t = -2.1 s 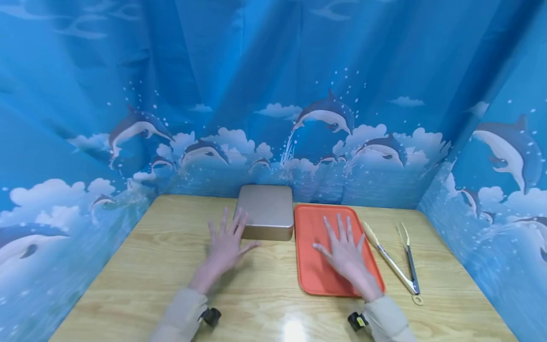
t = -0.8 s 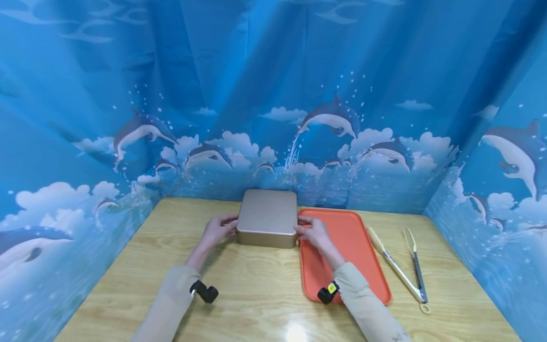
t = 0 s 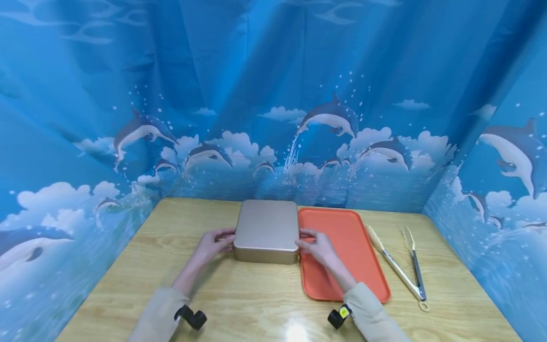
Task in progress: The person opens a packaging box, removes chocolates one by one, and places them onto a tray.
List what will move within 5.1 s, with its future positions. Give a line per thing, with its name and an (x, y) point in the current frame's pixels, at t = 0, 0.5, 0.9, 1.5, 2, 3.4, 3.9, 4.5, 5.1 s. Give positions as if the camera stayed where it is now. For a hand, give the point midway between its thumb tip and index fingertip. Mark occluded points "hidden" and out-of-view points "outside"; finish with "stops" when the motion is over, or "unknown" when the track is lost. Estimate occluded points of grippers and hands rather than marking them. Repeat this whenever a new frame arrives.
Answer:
square metal tin base with compartments: (266, 256) (266, 269) (265, 279) (263, 285) (260, 281) stops
square metal tin lid: (267, 225) (268, 235) (267, 243) (266, 247) (266, 247) (267, 243) (268, 235) (268, 232) (267, 217)
left hand: (233, 235) (232, 246) (231, 253) (230, 256) (232, 240) (233, 238) (232, 225) (234, 224) (231, 220)
right hand: (297, 236) (299, 248) (300, 258) (303, 257) (302, 243) (301, 236) (303, 229) stops

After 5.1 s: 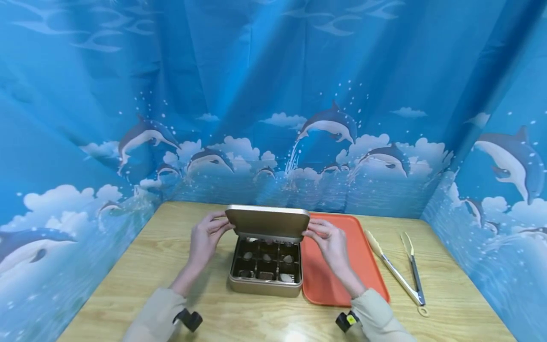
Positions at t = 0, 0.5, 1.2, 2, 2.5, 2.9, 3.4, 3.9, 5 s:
square metal tin lid: (268, 220) (270, 219) (262, 228) (204, 233) (186, 244) (181, 252) (182, 258) (189, 255) (191, 256)
left hand: (232, 223) (234, 217) (228, 225) (170, 231) (153, 241) (148, 249) (150, 253) (157, 252) (189, 220)
right hand: (303, 229) (304, 221) (295, 228) (236, 237) (212, 254) (206, 265) (196, 273) (201, 270) (266, 219)

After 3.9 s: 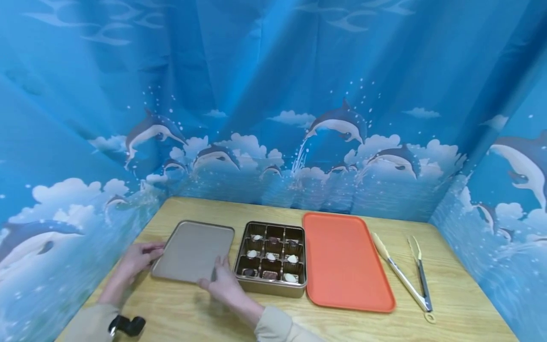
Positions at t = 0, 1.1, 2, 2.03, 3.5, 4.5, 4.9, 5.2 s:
metal tongs with cream tips: (409, 275) (409, 275) (409, 275) (409, 275) (405, 243) (354, 227) (336, 219) (319, 206)
left hand: (162, 247) (194, 217) (246, 228) (246, 229) (248, 236) (249, 238) stops
right hand: (206, 267) (272, 218) (389, 237) (390, 239) (400, 233) (343, 213) (313, 209) (291, 208)

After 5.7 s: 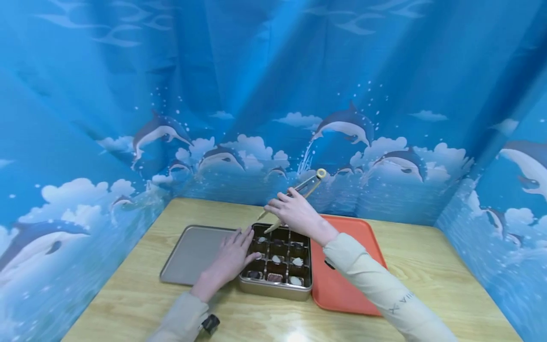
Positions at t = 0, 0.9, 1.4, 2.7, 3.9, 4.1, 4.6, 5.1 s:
metal tongs with cream tips: (292, 199) (266, 203) (274, 203) (350, 201) (335, 199) (321, 200) (301, 207) (293, 207)
white chocolate: (262, 239) (262, 237) (261, 236) (320, 221) (319, 227) stops
right hand: (272, 215) (258, 225) (262, 222) (328, 213) (308, 209) (295, 215) (283, 223) (278, 226)

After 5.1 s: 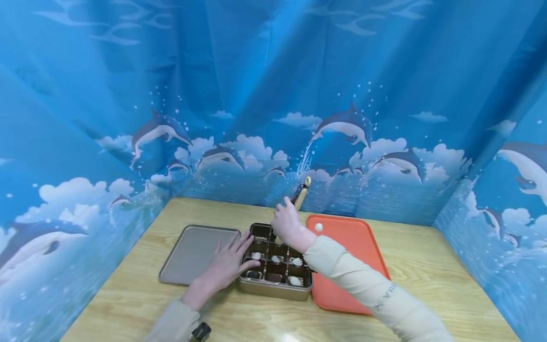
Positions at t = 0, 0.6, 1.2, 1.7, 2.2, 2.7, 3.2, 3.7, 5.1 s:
metal tongs with cream tips: (293, 207) (297, 212) (311, 216) (330, 217) (368, 215) (382, 224) (377, 225) (377, 217) (321, 217)
brown heart-shaped chocolate: hidden hidden (279, 234) (285, 222) (320, 211) (340, 225) stops
right hand: (278, 226) (282, 229) (287, 225) (301, 219) (339, 212) (354, 225) (351, 223) (345, 216) (306, 234)

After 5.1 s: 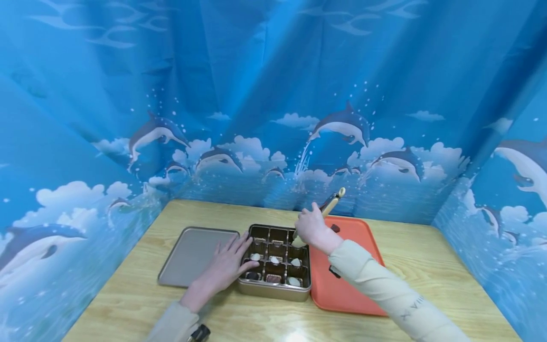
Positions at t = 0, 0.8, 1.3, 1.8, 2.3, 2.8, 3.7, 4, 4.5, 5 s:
metal tongs with cream tips: (319, 218) (325, 219) (339, 227) (373, 219) (400, 226) (397, 229) (378, 217) (357, 215) (304, 213) (271, 220)
dark oval chocolate: (297, 244) (294, 237) (296, 234) (324, 212) (353, 221) (353, 228) stops
right hand: (304, 235) (305, 230) (314, 230) (344, 214) (369, 222) (369, 228) (348, 212) (324, 212) (278, 226) (256, 239)

